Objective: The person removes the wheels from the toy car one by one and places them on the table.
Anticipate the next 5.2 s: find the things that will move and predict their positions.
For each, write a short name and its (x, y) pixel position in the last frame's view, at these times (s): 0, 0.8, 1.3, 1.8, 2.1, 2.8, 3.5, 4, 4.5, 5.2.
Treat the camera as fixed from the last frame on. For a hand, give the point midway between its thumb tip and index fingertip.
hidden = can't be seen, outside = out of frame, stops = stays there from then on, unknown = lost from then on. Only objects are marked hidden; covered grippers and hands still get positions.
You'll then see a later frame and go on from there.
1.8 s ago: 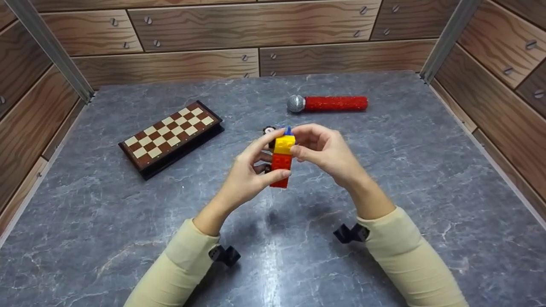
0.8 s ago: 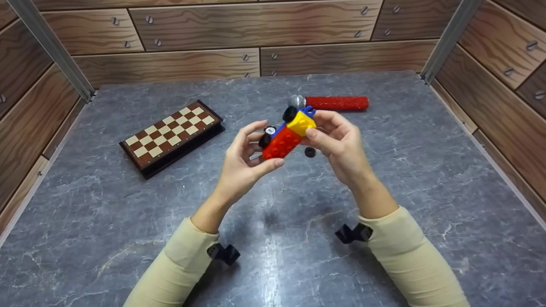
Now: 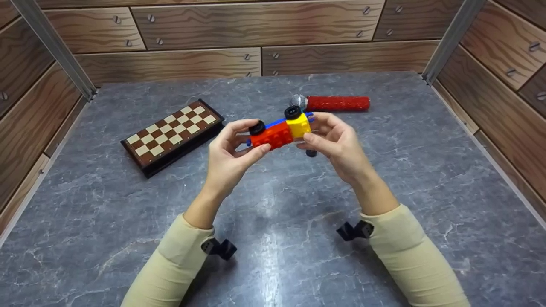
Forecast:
red, yellow and blue toy car: (280, 133) (280, 143) (276, 139) (271, 136) (268, 140) (278, 155) (274, 151) (276, 157) (279, 164) (282, 168)
black toy wheel: (257, 128) (262, 130) (262, 122) (261, 117) (261, 119) (282, 133) (283, 131) (284, 137) (288, 144) (293, 149)
left hand: (272, 140) (273, 143) (265, 135) (262, 133) (262, 132) (279, 140) (276, 138) (279, 143) (286, 149) (290, 153)
right hand: (312, 132) (306, 143) (304, 141) (298, 142) (294, 147) (302, 151) (290, 164) (291, 169) (303, 151) (300, 151)

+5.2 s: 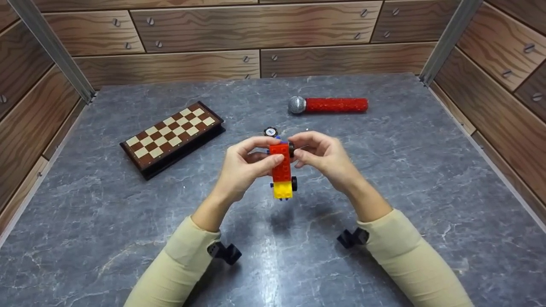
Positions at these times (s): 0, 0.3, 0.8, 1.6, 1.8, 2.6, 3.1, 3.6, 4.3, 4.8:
black toy wheel: (292, 150) (292, 153) (292, 156) (294, 159) (295, 161) (293, 163) (293, 161) (292, 157) (291, 154) (292, 159)
right hand: (299, 152) (299, 154) (298, 157) (300, 163) (301, 165) (300, 165) (300, 166) (299, 163) stops

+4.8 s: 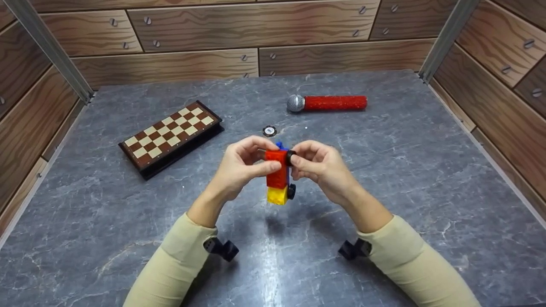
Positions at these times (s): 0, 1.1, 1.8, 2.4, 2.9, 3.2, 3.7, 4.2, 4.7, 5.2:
red, yellow and blue toy car: (277, 176) (279, 179) (276, 182) (278, 184) (282, 188) (280, 186) (277, 181) stops
black toy wheel: (291, 158) (292, 162) (293, 165) (294, 167) (297, 170) (296, 168) (294, 165) (291, 162) stops
right hand: (299, 160) (296, 164) (302, 168) (303, 172) (306, 174) (304, 171) (302, 169) stops

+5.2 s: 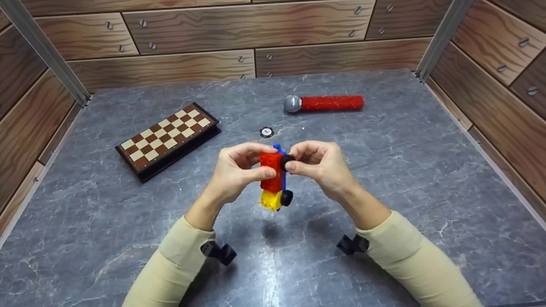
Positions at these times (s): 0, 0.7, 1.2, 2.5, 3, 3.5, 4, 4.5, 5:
red, yellow and blue toy car: (272, 180) (255, 162) (262, 167) (255, 169) stops
black toy wheel: (288, 162) (296, 147) (301, 147) (341, 133) (341, 143) (338, 149) stops
left hand: (283, 165) (265, 150) (271, 155) (264, 155) stops
right hand: (295, 167) (307, 153) (312, 149) (348, 135) (349, 145) (346, 150) (347, 151) (352, 148) (352, 147)

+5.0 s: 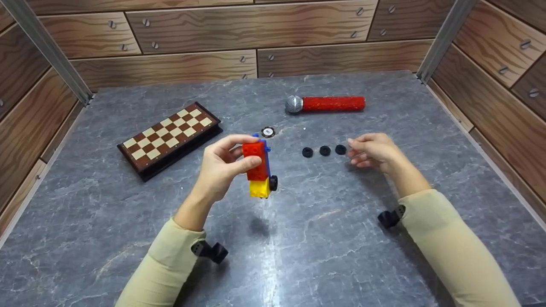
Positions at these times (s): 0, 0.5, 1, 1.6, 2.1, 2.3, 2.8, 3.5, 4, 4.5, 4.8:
right hand: (353, 148) (328, 155) (295, 170) (281, 175) (280, 179) (281, 179) (283, 178) (286, 184) stops

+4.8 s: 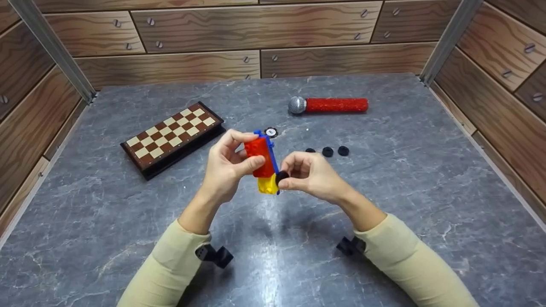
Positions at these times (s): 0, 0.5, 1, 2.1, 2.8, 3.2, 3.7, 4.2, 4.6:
red, yellow and blue toy car: (263, 164) (261, 160) (260, 149) (258, 151) (256, 149) (255, 150) (255, 151) (259, 153) (260, 157)
left hand: (269, 154) (266, 149) (267, 143) (265, 144) (261, 143) (260, 144) (260, 146) (264, 149) (267, 152)
right hand: (289, 183) (286, 179) (287, 165) (288, 169) (288, 165) (289, 166) (287, 166) (289, 172) (289, 176)

